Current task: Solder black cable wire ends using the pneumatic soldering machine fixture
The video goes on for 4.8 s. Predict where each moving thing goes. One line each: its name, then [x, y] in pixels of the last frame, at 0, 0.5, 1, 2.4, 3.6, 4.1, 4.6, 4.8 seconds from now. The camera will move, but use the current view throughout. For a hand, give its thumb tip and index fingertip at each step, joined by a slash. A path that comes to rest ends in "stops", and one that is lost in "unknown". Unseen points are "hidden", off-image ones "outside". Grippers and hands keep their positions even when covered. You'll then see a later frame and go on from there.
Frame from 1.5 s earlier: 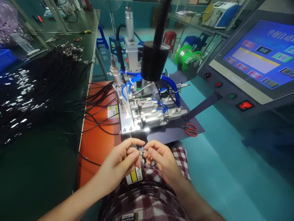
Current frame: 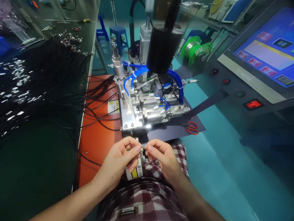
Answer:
right hand: [147, 147]/[146, 151] [146, 150]/[147, 151] [147, 154]/[144, 155] [149, 151]/[148, 154] [149, 153]/[144, 151] [147, 151]/[147, 155] [145, 151]/[147, 152] [144, 152]/[146, 156]

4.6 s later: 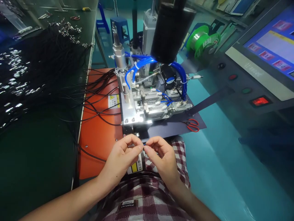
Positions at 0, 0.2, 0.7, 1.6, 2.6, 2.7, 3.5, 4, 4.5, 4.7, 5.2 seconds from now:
black cable with colored wire ends: [95, 157] [94, 158] [95, 158] [94, 156] [94, 158] [94, 158] [94, 151] [92, 151] [93, 154] stops
left hand: [144, 145]/[141, 148] [144, 145]/[141, 149] [144, 145]/[143, 148] [140, 139]/[139, 146] [141, 140]/[140, 146] [143, 141]/[141, 147] [148, 155]/[144, 159] [144, 145]/[142, 143] [142, 143]/[141, 143] [142, 142]/[142, 142] [143, 142]/[142, 146]
right hand: [145, 146]/[147, 147] [144, 147]/[146, 151] [144, 146]/[146, 150] [144, 145]/[145, 148] [149, 148]/[146, 147] [149, 147]/[146, 147] [148, 159]/[149, 163] [143, 144]/[144, 150] [141, 144]/[140, 150] [140, 144]/[140, 150] [139, 145]/[141, 153]

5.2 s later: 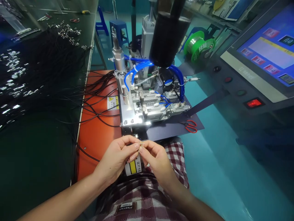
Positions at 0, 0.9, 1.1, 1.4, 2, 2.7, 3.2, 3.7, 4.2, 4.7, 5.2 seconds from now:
left hand: [142, 143]/[141, 147] [143, 144]/[142, 149] [143, 144]/[144, 147] [142, 145]/[142, 144] [143, 146]/[143, 146] [144, 146]/[144, 147] [145, 149]/[145, 149] [147, 152]/[145, 154] [146, 154]/[142, 156] [144, 149]/[142, 152] [143, 148]/[142, 150]
right hand: [138, 147]/[140, 154] [149, 144]/[149, 147] [147, 146]/[147, 150] [146, 147]/[146, 151] [145, 151]/[145, 154] [148, 149]/[147, 153] [147, 144]/[149, 149] [146, 147]/[149, 151] [145, 148]/[148, 151] [147, 147]/[148, 150] [146, 150]/[147, 156]

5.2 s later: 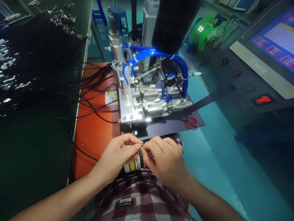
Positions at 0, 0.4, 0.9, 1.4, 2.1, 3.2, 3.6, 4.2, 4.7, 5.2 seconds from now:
black cable with colored wire ends: [90, 157] [91, 157] [91, 157] [91, 157] [92, 157] [90, 158] [89, 158] [90, 156] [88, 148] [90, 146]
left hand: [142, 145]/[141, 148] [143, 145]/[142, 147] [144, 145]/[142, 148] [143, 145]/[143, 146] [142, 144]/[142, 146] [143, 146]/[141, 150] [143, 145]/[140, 150] [141, 143]/[139, 149] [135, 138]/[136, 138] [124, 138]/[134, 132]
right hand: [145, 147]/[146, 153] [149, 145]/[149, 150] [148, 145]/[148, 151] [148, 145]/[147, 150] [147, 145]/[146, 149] [145, 144]/[146, 149] [144, 145]/[144, 147] [145, 142]/[145, 148] [141, 134]/[142, 138] [138, 130]/[140, 135]

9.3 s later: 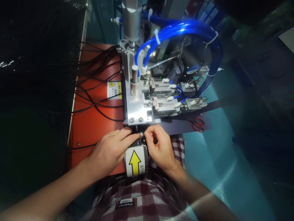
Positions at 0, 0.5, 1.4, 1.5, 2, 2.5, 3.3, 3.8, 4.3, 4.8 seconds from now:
left hand: [129, 140]/[139, 136] [130, 141]/[138, 135] [129, 142]/[138, 135] [128, 141]/[138, 135] [129, 141]/[138, 135] [129, 142]/[139, 135] [128, 141]/[138, 136] [129, 142]/[139, 136] [125, 146]/[137, 136] [125, 146]/[137, 135]
right hand: [149, 133]/[146, 137] [147, 131]/[147, 136] [144, 131]/[146, 136] [145, 133]/[145, 137] [147, 137]/[146, 141] [148, 134]/[147, 139] [143, 133]/[143, 138] [146, 130]/[146, 137] [143, 130]/[145, 138] [145, 133]/[145, 136]

